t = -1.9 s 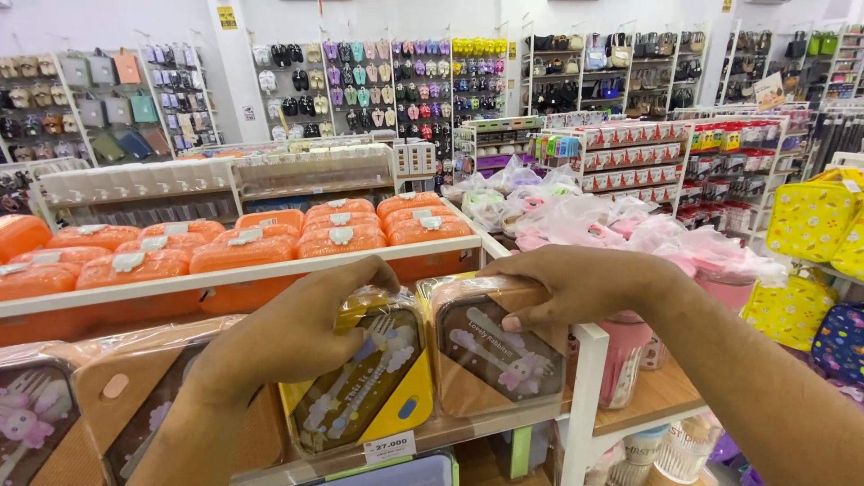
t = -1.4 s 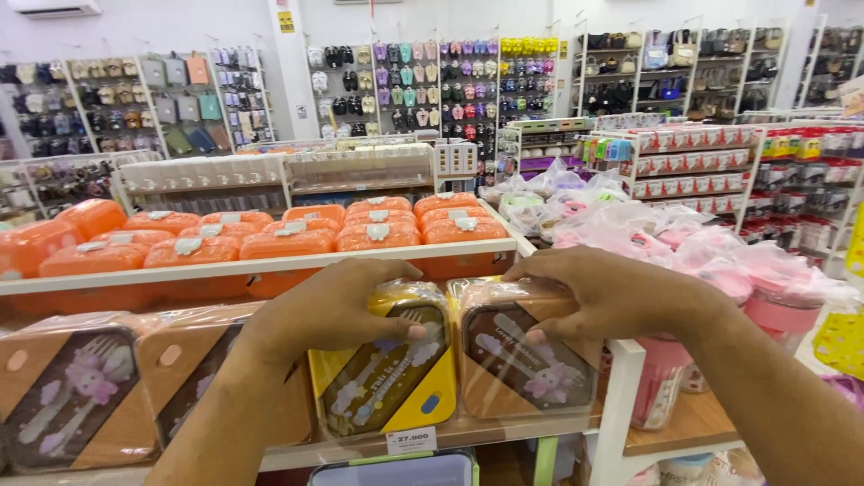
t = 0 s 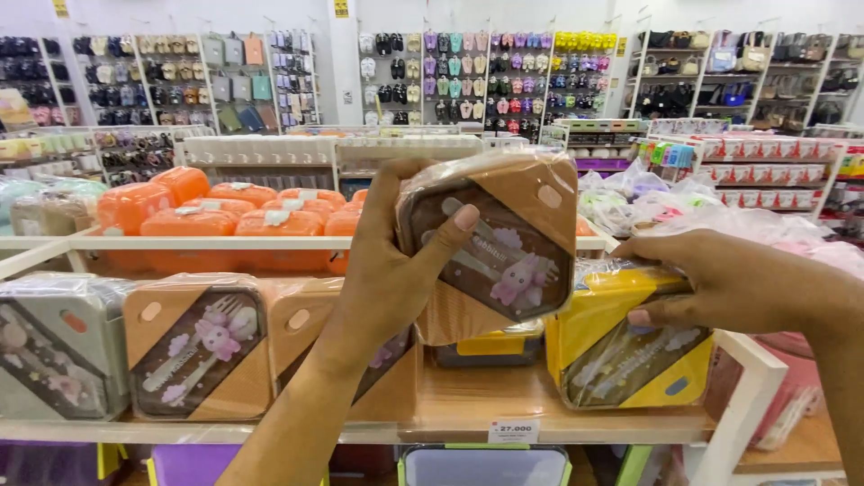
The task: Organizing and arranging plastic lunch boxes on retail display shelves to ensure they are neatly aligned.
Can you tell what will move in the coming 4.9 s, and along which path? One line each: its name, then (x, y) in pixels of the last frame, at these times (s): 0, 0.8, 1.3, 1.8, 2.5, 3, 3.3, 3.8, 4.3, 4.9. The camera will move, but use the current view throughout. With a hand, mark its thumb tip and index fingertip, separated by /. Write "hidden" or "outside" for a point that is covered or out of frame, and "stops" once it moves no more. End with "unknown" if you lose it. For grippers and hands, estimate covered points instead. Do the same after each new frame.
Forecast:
brown rabbit lunch box: (489, 243) (565, 233) (721, 113) (817, 116) (776, 123) (482, 266) (474, 303) (452, 353) hidden hidden
yellow lunch box with cutlery lid: (489, 344) (489, 344) (489, 344) (520, 296) (509, 195) (299, 134) (245, 156) (508, 257) (597, 272) (550, 268)
left hand: (466, 213)/(441, 176) (519, 204)/(493, 153) (530, 380)/(525, 259) (508, 306)/(510, 288) (497, 222)/(490, 160) (365, 172)/(181, 93) (340, 189)/(156, 115) (476, 280)/(455, 240) (514, 320)/(456, 216) (505, 354)/(422, 290)
right hand: (631, 316)/(605, 272) (626, 238)/(580, 193) (699, 124)/(742, 102) (775, 132)/(791, 111) (758, 107)/(851, 66) (482, 229)/(497, 222) (491, 270)/(498, 265) (546, 113)/(491, 191) (631, 226)/(647, 158) (587, 302)/(619, 211)

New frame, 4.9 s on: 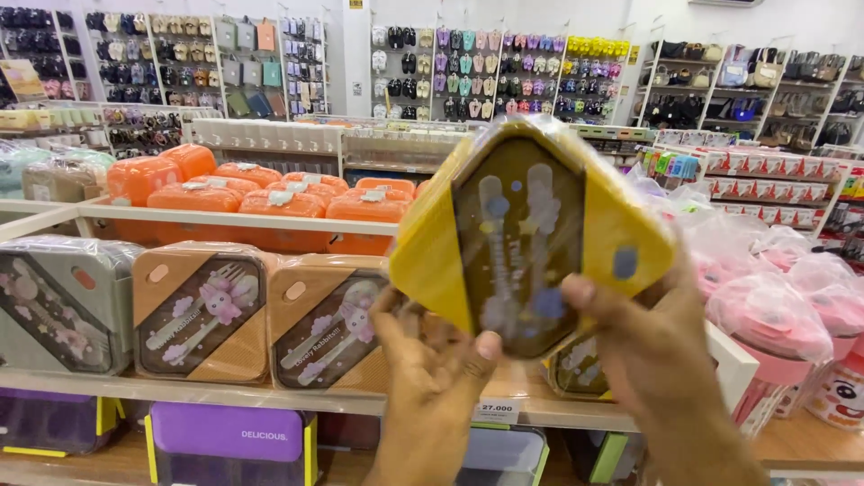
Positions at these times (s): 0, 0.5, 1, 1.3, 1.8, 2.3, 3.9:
yellow lunch box with cutlery lid: (581, 367) (581, 367) (581, 367) (581, 367) (622, 337) (627, 335) (640, 343)
yellow lunch box with cutlery lid: (529, 236) (491, 293) (480, 321) (484, 333) stops
left hand: (490, 331)/(416, 270) (407, 240)/(405, 252) (442, 277)/(427, 274) (476, 321)/(469, 251) (500, 324)/(501, 274) (501, 317)/(483, 285) (499, 331)/(497, 267)
right hand: (571, 288)/(609, 207) (477, 293)/(466, 236) (472, 309)/(471, 267) (475, 300)/(451, 258) (608, 322)/(580, 268) (606, 321)/(579, 254) (628, 317)/(603, 273)

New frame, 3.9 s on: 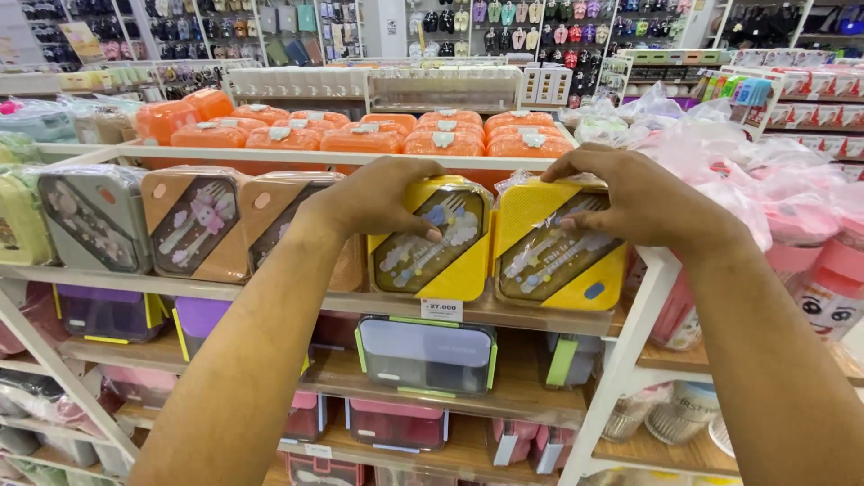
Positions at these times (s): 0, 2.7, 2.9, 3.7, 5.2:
purple lunch box with yellow clips: hidden (49, 320) (49, 320) (92, 317) (98, 320)

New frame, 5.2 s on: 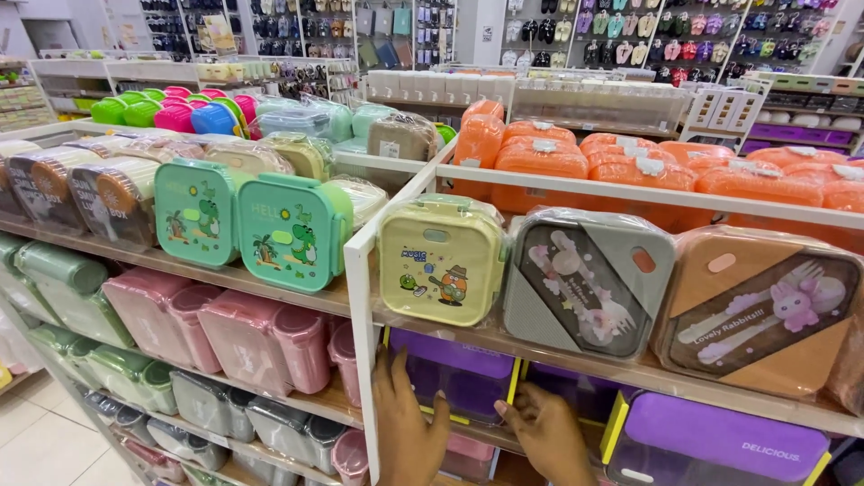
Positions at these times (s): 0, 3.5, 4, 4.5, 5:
purple lunch box with yellow clips: (452, 374) hidden hidden (446, 465) (462, 379)
purple lunch box with yellow clips: hidden (455, 350) (431, 348) (456, 359) hidden
right hand: (497, 404)/(497, 399) (494, 372)/(505, 362) (454, 381)/(435, 346) (550, 468)/(527, 416) (504, 425)/(535, 397)

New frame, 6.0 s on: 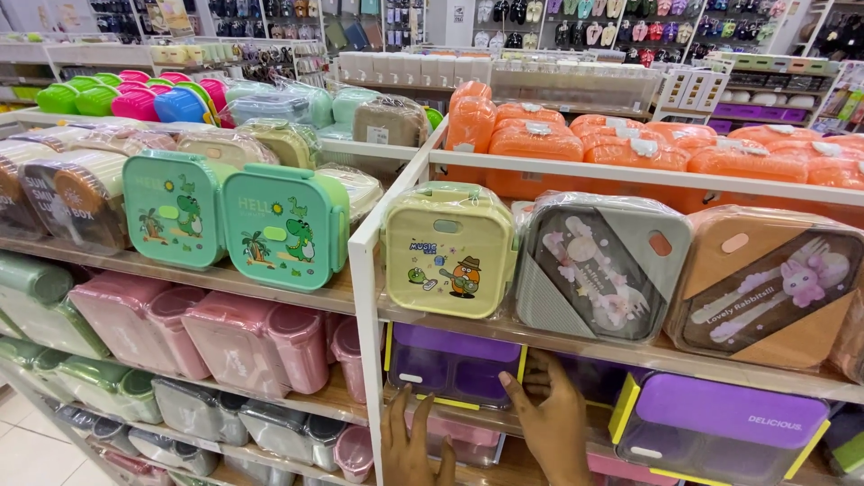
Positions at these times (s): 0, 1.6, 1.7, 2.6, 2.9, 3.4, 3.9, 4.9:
purple lunch box with yellow clips: (455, 363) hidden hidden (493, 390) (492, 394) (465, 376) (458, 379) (410, 456)
right hand: (501, 376)/(527, 354) (483, 359)/(487, 353) (483, 348)/(493, 350) (534, 437)/(562, 365) (535, 438)/(558, 363) (495, 395)/(535, 365) (491, 400)/(543, 359) (502, 353)/(503, 359)

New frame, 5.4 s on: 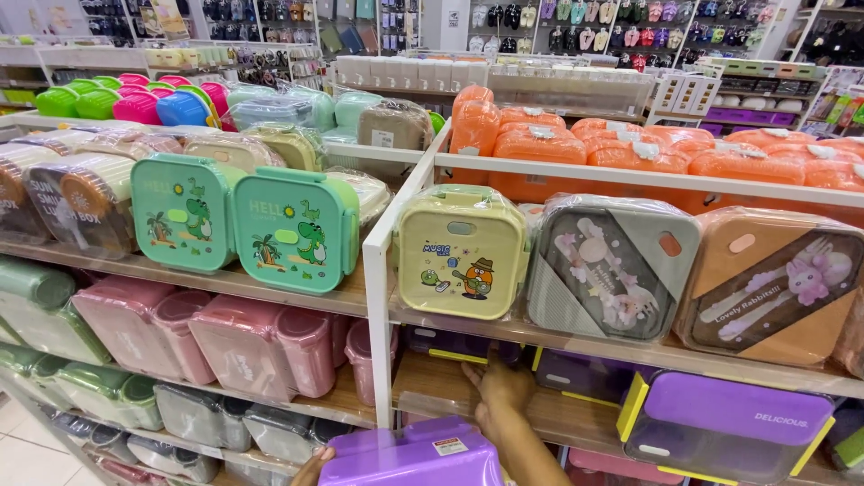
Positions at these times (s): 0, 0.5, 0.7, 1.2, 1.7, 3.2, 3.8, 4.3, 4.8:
purple lunch box with yellow clips: (434, 448) (462, 442) (498, 391) (399, 436) (414, 453) (473, 399) (442, 472) (469, 416) (481, 374)
purple lunch box with yellow clips: (462, 346) (468, 347) (468, 347) (462, 366) (466, 354) (456, 348) (449, 354) (453, 345) hidden
right hand: (488, 352)/(497, 355) (538, 473)/(539, 401) (541, 455)/(566, 368) (506, 363)/(496, 376) (493, 366)/(495, 361) (547, 409)/(534, 386) (502, 367)/(490, 359) (501, 366)/(497, 362) (547, 364)/(525, 362)

